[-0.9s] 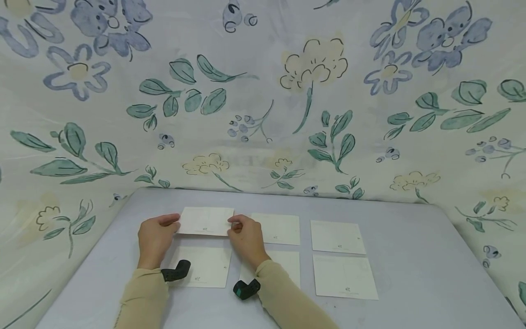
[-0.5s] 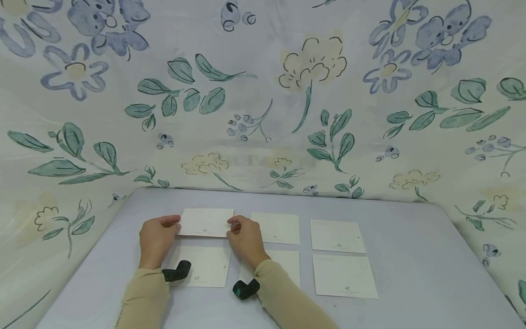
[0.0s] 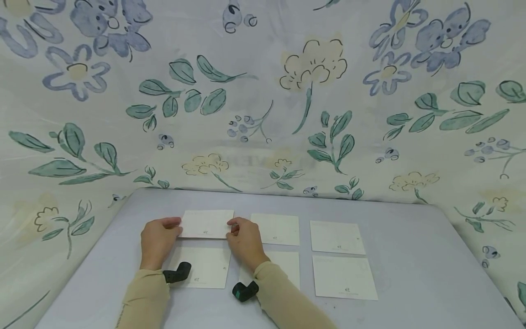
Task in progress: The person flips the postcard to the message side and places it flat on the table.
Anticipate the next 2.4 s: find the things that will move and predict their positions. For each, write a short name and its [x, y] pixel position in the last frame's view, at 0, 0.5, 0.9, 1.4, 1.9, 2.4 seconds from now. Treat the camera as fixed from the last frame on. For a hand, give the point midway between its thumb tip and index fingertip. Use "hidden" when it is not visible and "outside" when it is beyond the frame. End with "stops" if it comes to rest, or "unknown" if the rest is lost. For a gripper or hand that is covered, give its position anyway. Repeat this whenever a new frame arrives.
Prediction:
left hand: [169, 222] [171, 224] [171, 224] [170, 223] [171, 217] [173, 208]
right hand: [216, 228] [216, 229] [216, 229] [216, 228] [214, 223] [212, 218]

